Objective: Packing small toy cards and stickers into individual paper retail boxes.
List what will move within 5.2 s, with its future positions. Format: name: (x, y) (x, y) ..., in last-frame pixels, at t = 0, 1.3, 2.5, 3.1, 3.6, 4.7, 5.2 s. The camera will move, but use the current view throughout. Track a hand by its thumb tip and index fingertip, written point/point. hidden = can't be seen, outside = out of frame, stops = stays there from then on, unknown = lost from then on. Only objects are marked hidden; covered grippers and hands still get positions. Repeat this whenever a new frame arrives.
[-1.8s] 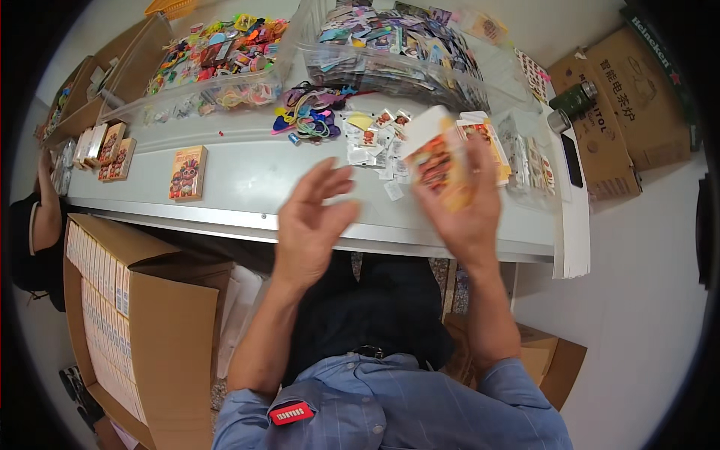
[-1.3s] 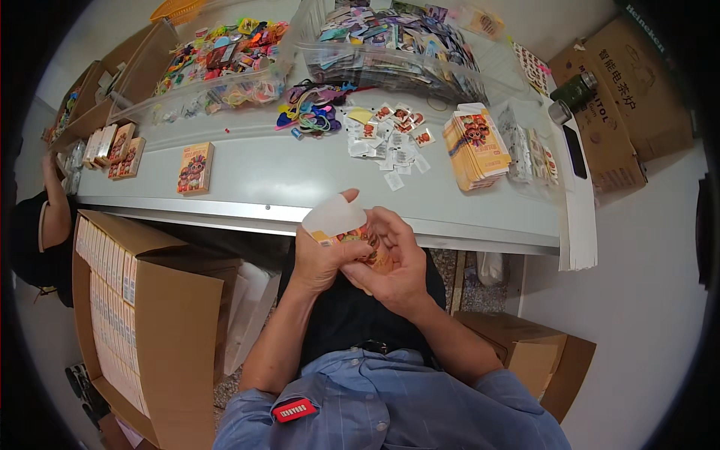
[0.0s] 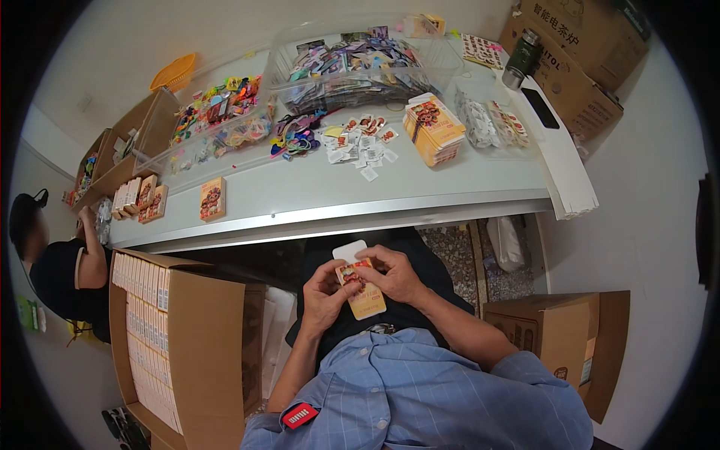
orange cartoon retail box: (360, 285) (373, 300) (356, 251) (335, 189) (323, 175) stops
left hand: (354, 284)/(347, 264) (359, 283)/(363, 275) (325, 265)/(330, 238) (330, 207)/(308, 165) (319, 188)/(296, 164) (324, 190)/(301, 167) unknown
right hand: (360, 269)/(358, 261) (376, 277)/(371, 276) (381, 271)/(368, 259) (484, 122)/(481, 111) (512, 97)/(517, 93) (417, 50)/(425, 51) (427, 46)/(430, 41)

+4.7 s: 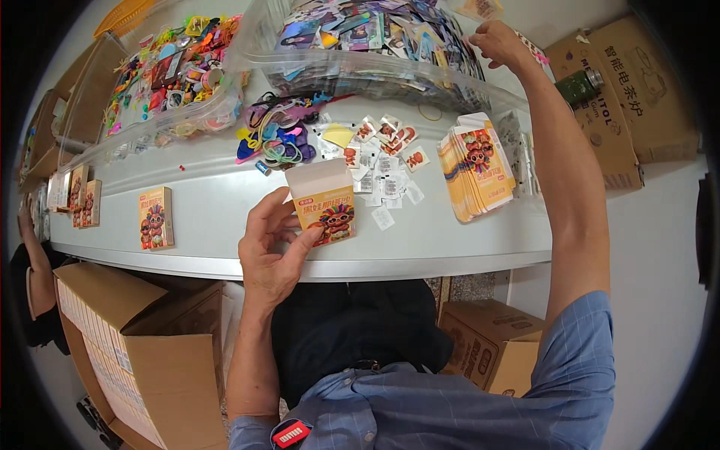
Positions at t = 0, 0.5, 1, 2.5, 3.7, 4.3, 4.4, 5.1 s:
orange cartoon retail box: (324, 208) (325, 207) (327, 206) (330, 211) (329, 211) (328, 210) (330, 211) (336, 216)
small white sticker packet: hidden hidden hidden (382, 222) (382, 222) (401, 201) (402, 201) (360, 208)
right hand: (469, 35)/(474, 37) (480, 33)/(483, 28) (527, 19)/(520, 6) (402, 135)/(409, 111) (396, 166)/(397, 149) (399, 206)/(408, 195) (401, 205)/(409, 197) (370, 207)/(373, 194)

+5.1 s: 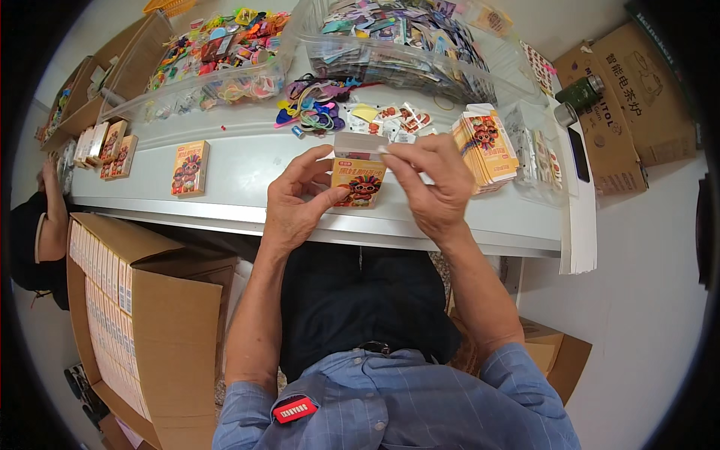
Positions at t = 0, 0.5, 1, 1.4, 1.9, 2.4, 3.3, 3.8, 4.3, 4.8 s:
orange cartoon retail box: (359, 177) (358, 176) (358, 177) (358, 180) (268, 147) (300, 153) (292, 152) (265, 145) (279, 146) (276, 145)
small white sticker packet: hidden (425, 172) (423, 162) (365, 160) hidden hidden hidden hidden hidden hidden
green hair tie: hidden hidden hidden hidden (313, 120) (349, 83) hidden hidden hidden hidden
left hand: (345, 191)/(329, 147) (346, 191)/(330, 146) (346, 191)/(330, 146) (346, 196)/(332, 151) (268, 166)/(230, 145) (296, 171)/(267, 138) (285, 171)/(248, 144) (266, 163)/(227, 147) (278, 166)/(243, 142) (274, 163)/(237, 141)
right hand: (390, 162)/(393, 148) (431, 179)/(437, 164) (433, 168)/(434, 167) (385, 165)/(380, 157) (317, 128)/(317, 112) (366, 86)/(356, 86) (322, 132)/(316, 114) (300, 141)/(300, 132) (323, 131)/(327, 128) (323, 142)/(321, 131)

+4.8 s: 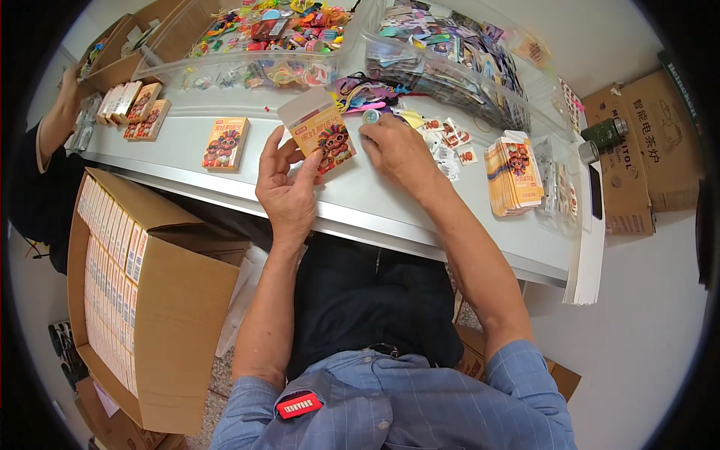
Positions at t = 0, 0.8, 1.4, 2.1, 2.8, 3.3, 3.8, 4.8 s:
orange cartoon retail box: (321, 137) (335, 143) (356, 161) (361, 169) (367, 171) (365, 172) (370, 173) (370, 169)
small blue toy: (343, 128) (343, 128) (406, 143) hidden hidden hidden hidden hidden
left hand: (316, 154)/(280, 126) (328, 160)/(300, 126) (340, 174)/(320, 134) (344, 187)/(322, 139) (343, 185)/(341, 156) (343, 185)/(339, 155) (347, 188)/(350, 157) (351, 172)/(357, 154)
right hand: (364, 143)/(363, 132) (406, 144)/(410, 136) (405, 159)/(407, 147) (396, 144)/(382, 142) (383, 148)/(373, 146) (364, 149)/(360, 154) (368, 150)/(364, 156) (381, 178)/(377, 159)

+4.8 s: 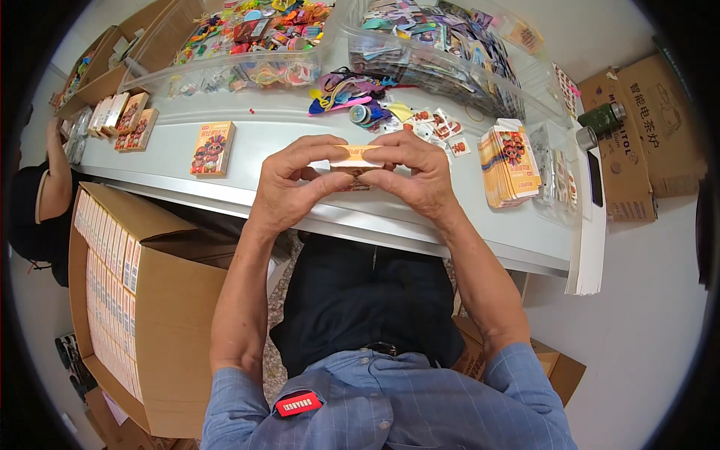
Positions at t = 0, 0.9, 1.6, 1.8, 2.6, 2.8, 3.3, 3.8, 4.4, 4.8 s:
orange cartoon retail box: (357, 166) (366, 197) (366, 196) (363, 196) (201, 137) stops
orange cartoon retail box: (515, 156) (515, 156) (515, 156) (515, 156) (515, 156) (515, 156) (518, 142) (383, 247) (366, 269) (357, 268)
left hand: (339, 170)/(345, 151) (362, 175)/(364, 169) (357, 186)/(364, 170) (356, 189)/(362, 170) (215, 148)/(196, 134) (222, 145)/(195, 131) (297, 181)/(273, 152) (411, 300)/(408, 186) (362, 282)/(342, 251) (359, 282)/(333, 245)
right hand: (372, 175)/(366, 156) (389, 178)/(382, 172) (393, 189)/(385, 174) (386, 193)/(380, 175) (430, 183)/(436, 164) (518, 156)/(548, 138) (518, 149)/(543, 131) (413, 234)/(406, 224) (388, 273)/(382, 271) (376, 278)/(377, 264)

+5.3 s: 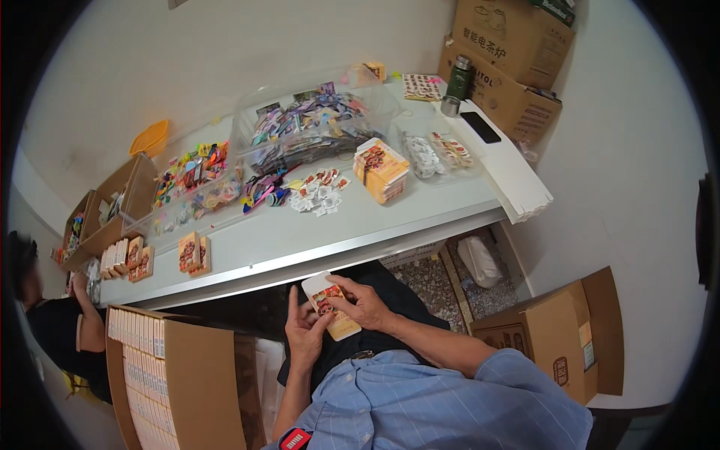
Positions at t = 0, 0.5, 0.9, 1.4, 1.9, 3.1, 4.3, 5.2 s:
orange cartoon retail box: (331, 307) (342, 326) (343, 331) (345, 332) (346, 332) (305, 289) (291, 240) (296, 248)
dark illustrated toy card: hidden hidden hidden hidden hidden hidden (361, 93) (272, 215)
left hand: (328, 315)/(303, 286) (327, 318)/(324, 314) (323, 319)/(322, 312) (328, 319)/(328, 312) (328, 318)/(332, 312) (301, 298)/(280, 271) (281, 248)/(262, 235) (284, 248)/(271, 233)
right hand: (332, 302)/(327, 277) (334, 310)/(337, 309) (338, 311)/(335, 310) (339, 312)/(335, 311) (341, 311)/(339, 312) (338, 316)/(328, 304) (362, 82)/(371, 80) (284, 210)/(276, 200)

